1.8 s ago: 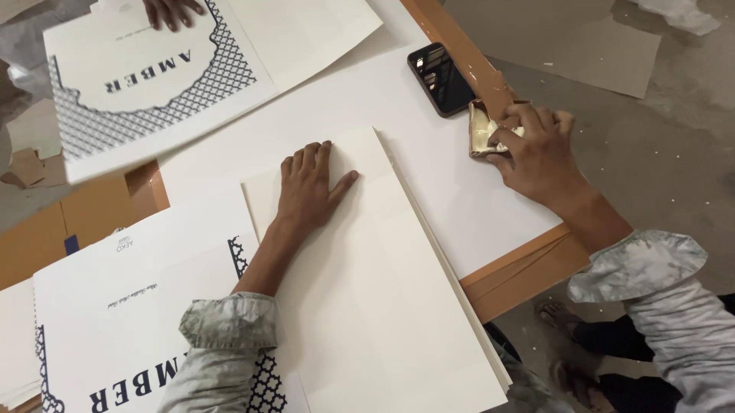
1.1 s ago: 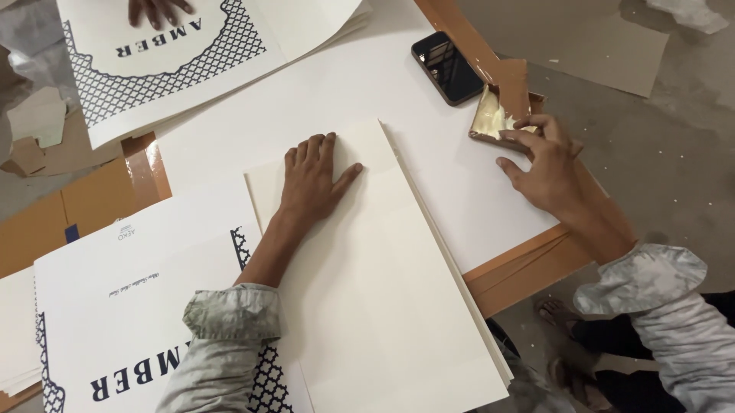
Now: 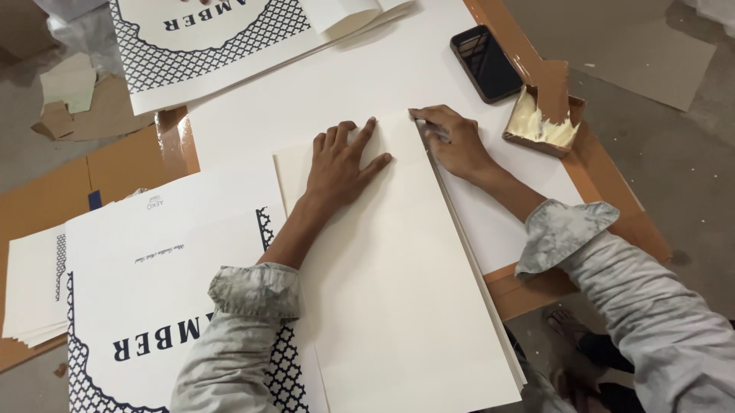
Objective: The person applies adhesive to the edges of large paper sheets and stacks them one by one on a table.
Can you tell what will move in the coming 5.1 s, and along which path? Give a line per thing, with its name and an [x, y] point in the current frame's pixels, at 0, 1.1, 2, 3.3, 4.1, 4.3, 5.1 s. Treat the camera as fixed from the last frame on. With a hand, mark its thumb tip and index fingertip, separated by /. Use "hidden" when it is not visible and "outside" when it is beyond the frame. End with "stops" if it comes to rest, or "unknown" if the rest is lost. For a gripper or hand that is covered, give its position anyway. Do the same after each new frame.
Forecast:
right hand: [430, 133]/[411, 112] [470, 223]/[444, 201] [520, 351]/[491, 330] [442, 172]/[424, 142] [454, 166]/[417, 152] [455, 174]/[415, 161] [500, 291]/[454, 283]

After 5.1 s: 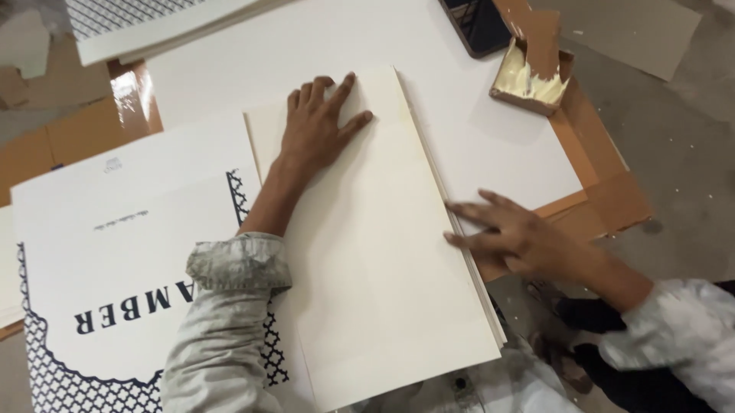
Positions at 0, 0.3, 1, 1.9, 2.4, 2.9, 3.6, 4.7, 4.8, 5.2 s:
large white paper sheet printed AMBER: [273, 255] [273, 255] [273, 255] [273, 255] [273, 255] [273, 255] [299, 257] [248, 36] [255, 51] outside
left hand: [369, 117]/[349, 77] [368, 115]/[347, 74] [367, 112]/[346, 71] [368, 115]/[347, 76] [369, 114]/[347, 75] [367, 116]/[345, 76] [280, 172]/[265, 112] outside [315, 5]/outside [381, 114]/[351, 78]
right hand: [488, 246]/[443, 238] [544, 319]/[476, 304] [537, 281]/[497, 264] [420, 85]/[387, 60] [436, 71]/[403, 50] [445, 162]/[410, 150] [588, 340]/[598, 307] [572, 262]/[588, 223] [571, 228]/[580, 195] [545, 112]/[551, 82]

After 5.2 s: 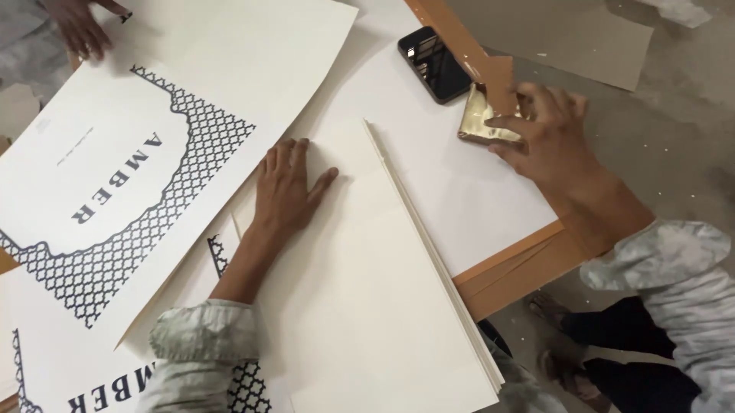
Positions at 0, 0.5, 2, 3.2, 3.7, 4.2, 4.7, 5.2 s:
left hand: [337, 172]/[304, 140] [338, 173]/[305, 143] [333, 163]/[299, 135] [328, 162]/[297, 135] stops
right hand: [493, 153]/[494, 125] [490, 138]/[492, 120] [375, 117]/[367, 97] [370, 138]/[354, 126] [397, 176]/[373, 161] [431, 242]/[403, 222] [466, 304]/[436, 283] [508, 346]/[471, 339]

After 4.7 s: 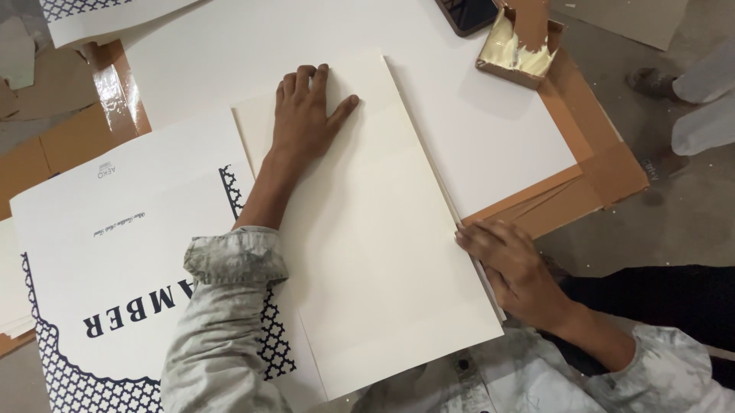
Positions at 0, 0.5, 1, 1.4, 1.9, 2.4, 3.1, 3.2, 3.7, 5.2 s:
large white paper sheet printed AMBER: [272, 250] [272, 250] [272, 250] [272, 250] [272, 250] [272, 250] [272, 250] [272, 250] [272, 250] [246, 131]
left hand: [355, 100]/[322, 66] [356, 100]/[324, 67] [357, 100]/[323, 66] [358, 103]/[324, 69] [356, 108]/[321, 74] [356, 107]/[321, 74] [357, 105]/[324, 72] [356, 103]/[323, 70] [356, 101]/[323, 69] outside
right hand: [486, 260]/[459, 236] [522, 305]/[487, 294] [515, 330]/[506, 326] [503, 159]/[500, 129] [407, 73]/[371, 51] [425, 141]/[392, 127] [510, 323]/[486, 327] [515, 324]/[502, 332] [408, 77]/[377, 41] [524, 141]/[537, 84]

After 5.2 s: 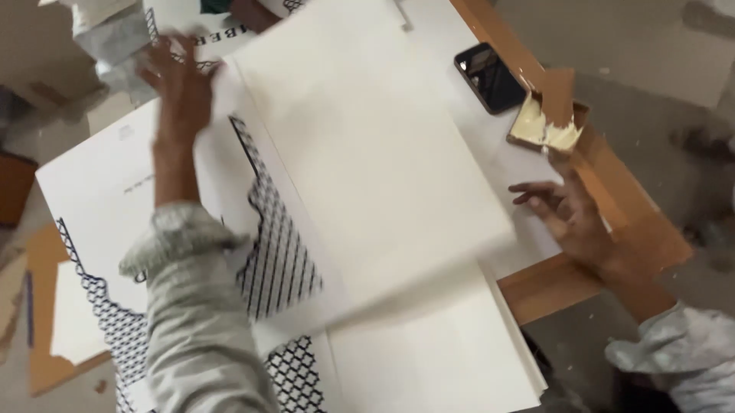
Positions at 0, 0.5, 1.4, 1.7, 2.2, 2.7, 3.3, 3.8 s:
large white paper sheet printed AMBER: [276, 184] [226, 47] stops
left hand: [214, 64]/[204, 45] [386, 179]/[381, 156] [385, 182]/[391, 161] [387, 182]/[390, 161] [389, 165]/[357, 120] [389, 167]/[349, 127] stops
right hand: [531, 203]/[542, 153] [524, 163]/[532, 136] [519, 157]/[530, 134] [528, 150]/[528, 127] [431, 145]/[428, 108] [428, 134]/[417, 100] [426, 133]/[408, 116] [443, 173]/[419, 154]

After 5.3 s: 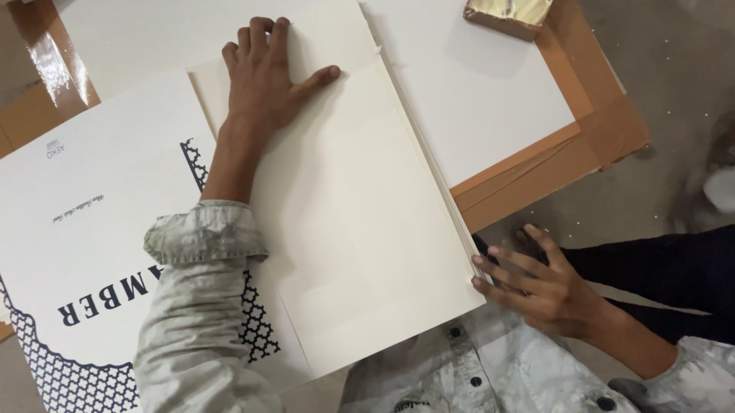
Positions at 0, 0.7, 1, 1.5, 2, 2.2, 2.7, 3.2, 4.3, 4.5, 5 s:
right hand: [512, 286]/[475, 281] [455, 151]/[438, 109] [385, 23]/outside [428, 133]/[396, 121] [511, 274]/[473, 280] [510, 262]/[468, 262] [491, 212]/[464, 194] [382, 16]/outside [454, 181]/[407, 182] [497, 259]/[458, 269] [347, 5]/outside

